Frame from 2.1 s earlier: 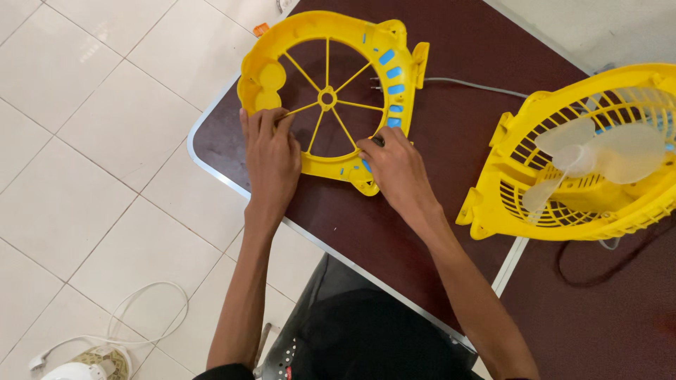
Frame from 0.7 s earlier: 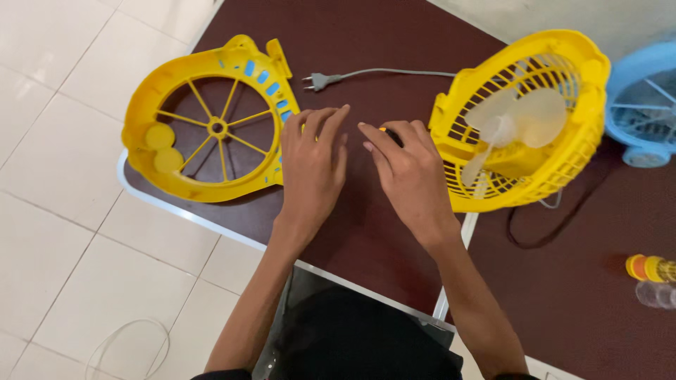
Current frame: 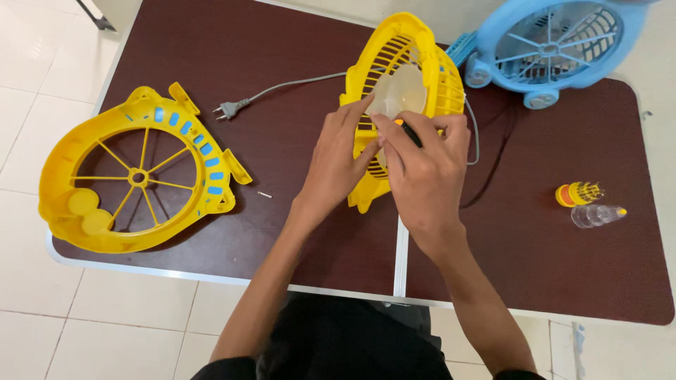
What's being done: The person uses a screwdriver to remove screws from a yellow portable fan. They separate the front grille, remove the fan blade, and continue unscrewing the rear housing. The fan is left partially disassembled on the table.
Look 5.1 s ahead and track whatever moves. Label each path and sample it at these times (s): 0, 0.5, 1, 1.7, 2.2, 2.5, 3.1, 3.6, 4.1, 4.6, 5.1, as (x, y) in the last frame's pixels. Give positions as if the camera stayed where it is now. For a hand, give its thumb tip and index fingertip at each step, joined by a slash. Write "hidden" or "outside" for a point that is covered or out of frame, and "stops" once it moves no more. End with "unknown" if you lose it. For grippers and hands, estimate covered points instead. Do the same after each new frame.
yellow rear fan housing: (401, 111) (402, 112) (425, 117) (385, 134) (383, 141) (390, 151) (391, 154) (395, 152) (386, 141) (376, 136) (378, 136)
translucent fan blade: (389, 102) (402, 112) (433, 111) (398, 132) (398, 136) (400, 148) (400, 148) (408, 149) (398, 137) (393, 132) (395, 129)
black and orange screwdriver: (411, 134) (476, 136) (522, 149) (483, 158) (467, 158) (442, 147) (398, 143) (495, 140) (501, 151) (479, 178) (476, 181)
left hand: (380, 143)/(369, 96) (407, 129)/(404, 96) (428, 133)/(450, 101) (394, 141)/(421, 121) (399, 145)/(414, 125) (361, 125)/(365, 108) (310, 125)/(308, 107) (418, 160)/(425, 130) (415, 142)/(428, 130) (414, 133)/(423, 121) (415, 134)/(423, 119)
right hand: (384, 138)/(377, 115) (443, 127)/(446, 110) (504, 129)/(511, 113) (466, 144)/(468, 134) (448, 146)/(451, 133) (424, 140)/(439, 117) (378, 142)/(385, 125) (484, 133)/(485, 113) (485, 141)/(488, 127) (468, 172)/(468, 170) (469, 176)/(471, 176)

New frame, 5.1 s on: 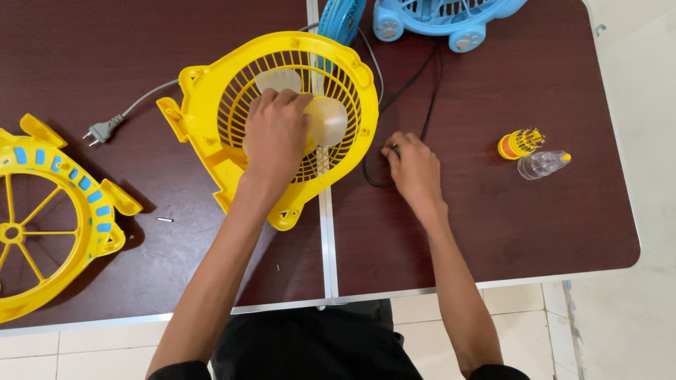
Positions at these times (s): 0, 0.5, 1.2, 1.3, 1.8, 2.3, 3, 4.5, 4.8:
yellow rear fan housing: (278, 125) (283, 127) (302, 145) (302, 145) (302, 145) (302, 145) (302, 145) (302, 145) (295, 142)
translucent fan blade: (292, 114) (294, 118) (304, 143) stops
black and orange screwdriver: (396, 153) (374, 124) hidden hidden hidden hidden (135, 178) (231, 189) hidden
small screw: (383, 155) hidden hidden hidden hidden hidden hidden (149, 174) (149, 174)
left hand: (306, 119)/(310, 100) (308, 118)/(305, 99) (171, 166)/(158, 153) (187, 168)/(174, 151) (196, 160)/(194, 160) (137, 191)/(134, 187) (129, 186)/(125, 179) (189, 195)/(186, 184) (260, 241)/(232, 183)
right hand: (386, 149)/(389, 148) (356, 114)/(363, 111) (154, 182)/(154, 173) (152, 185)/(153, 175) (151, 183)/(151, 175) (128, 204)/(131, 196) (131, 183)/(129, 174) (207, 187)/(216, 178) (249, 230)/(250, 194)

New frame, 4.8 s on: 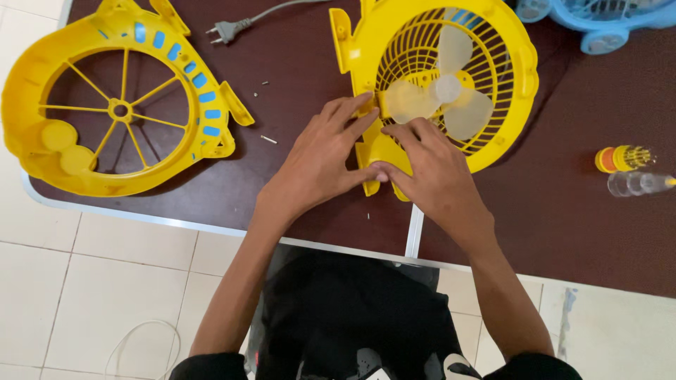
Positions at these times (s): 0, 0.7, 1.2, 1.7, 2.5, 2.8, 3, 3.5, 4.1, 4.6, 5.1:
yellow rear fan housing: (441, 87) (455, 83) (458, 57) (448, 47) (448, 47) (448, 47) (448, 47) (448, 47) (448, 47) (466, 45) (451, 46)
translucent fan blade: (447, 89) (447, 89) (447, 89) (447, 89) (447, 89) (447, 89) (447, 89) (447, 89) (447, 89) (465, 49) (446, 52)
black and orange screwdriver: hidden hidden hidden hidden hidden hidden (287, 116) (268, 95) (305, 93) (401, 71) (479, 54)
small screw: (369, 216) (369, 216) (369, 216) (369, 216) (333, 175) (289, 133) (277, 104) (256, 85) (251, 85) stops
left hand: (383, 181)/(375, 112) (380, 171)/(391, 105) (372, 129)/(378, 94) (355, 152)/(357, 142) (301, 136)/(304, 126) (258, 127)/(249, 105) (255, 123)/(243, 95) (254, 122)/(227, 83) (282, 98)/(258, 53) (429, 82)/(438, 40) (456, 46)/(441, 35)
right hand: (376, 167)/(388, 129) (388, 192)/(398, 138) (380, 155)/(393, 106) (362, 203)/(364, 189) (335, 178)/(337, 172) (295, 141)/(291, 133) (282, 112)/(278, 103) (260, 91)/(258, 68) (292, 91)/(287, 63) (486, 28)/(495, 38) (466, 33)/(462, 45)

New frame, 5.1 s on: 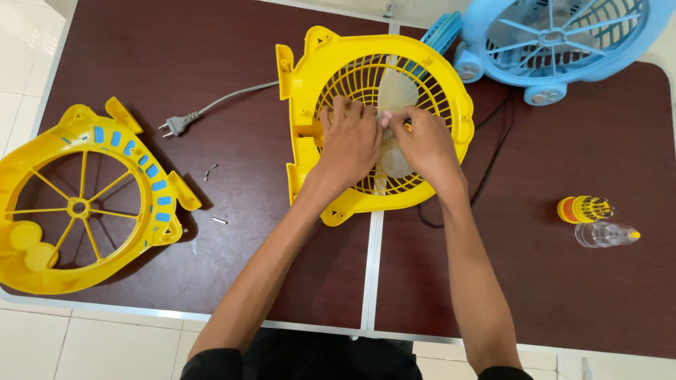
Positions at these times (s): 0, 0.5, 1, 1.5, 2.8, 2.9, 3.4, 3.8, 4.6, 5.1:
yellow rear fan housing: (378, 125) (374, 129) (376, 130) (374, 146) (372, 163) (372, 162) (374, 162) (373, 164) (374, 157) (374, 157)
translucent fan blade: (382, 127) (381, 129) (384, 131) (381, 146) (378, 160) (378, 160) (378, 160) (377, 161) (376, 156) (326, 149)
black and orange screwdriver: (406, 127) hidden hidden hidden (410, 164) (409, 163) (409, 163) (409, 165) (408, 172) (336, 164)
left hand: (383, 123)/(372, 115) (383, 115)/(370, 119) (388, 116)/(373, 127) (389, 134)/(362, 147) (394, 180)/(378, 155) (394, 181)/(381, 156) (397, 181)/(383, 154) (394, 184)/(381, 156) (395, 175)/(366, 156) (350, 167)/(309, 135)
right hand: (389, 113)/(392, 121) (387, 102)/(380, 129) (388, 103)/(380, 127) (388, 112)/(385, 144) (380, 132)/(378, 156) (381, 132)/(378, 157) (381, 131)/(375, 155) (381, 132)/(373, 155) (385, 136)/(374, 151) (357, 122)/(350, 145)

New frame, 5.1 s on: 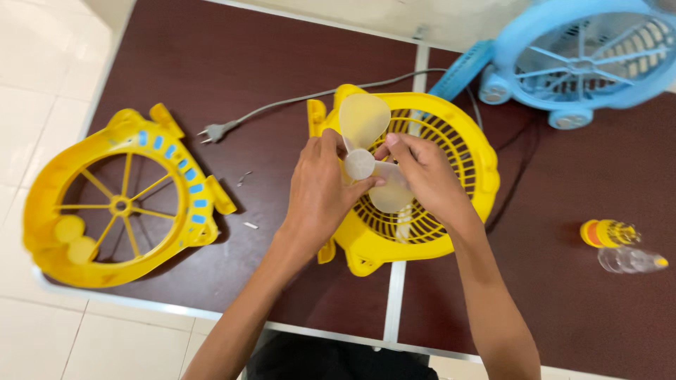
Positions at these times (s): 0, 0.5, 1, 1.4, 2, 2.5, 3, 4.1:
translucent fan blade: (359, 164) (232, 165) (176, 191) (166, 188) (134, 204) stops
black and orange screwdriver: (367, 179) (272, 162) (280, 157) (286, 154) (295, 148) (454, 145) (467, 151) (466, 158)
left hand: (380, 182)/(344, 149) (241, 183)/(211, 161) (182, 201)/(150, 187) (173, 195)/(130, 179) (250, 171)/(233, 149) (391, 190)/(391, 153) (406, 203)/(408, 154) (410, 201)/(409, 156)
right hand: (390, 140)/(381, 161) (235, 170)/(245, 165) (181, 191)/(187, 183) (179, 181)/(183, 166) (274, 134)/(262, 118) (450, 124)/(450, 120) (457, 141)/(463, 140) (448, 165)/(471, 156)

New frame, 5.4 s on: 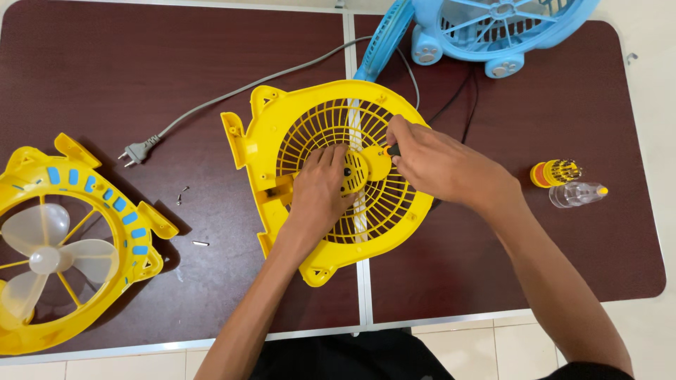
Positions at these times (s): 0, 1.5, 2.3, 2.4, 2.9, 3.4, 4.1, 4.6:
yellow rear fan housing: (338, 174) (329, 177) (332, 182) (333, 183) (331, 185) (330, 183) stops
left hand: (356, 198)/(346, 149) (391, 164)/(391, 132) (403, 151)/(403, 119) (400, 155)/(408, 133) (396, 153)/(402, 130) (402, 159)/(389, 136) (391, 153)/(402, 130) (391, 150)/(405, 125)
right hand: (396, 160)/(396, 133) (394, 160)/(391, 134) (395, 159)/(410, 120) (395, 157)/(406, 112) (389, 156)/(409, 116) stops

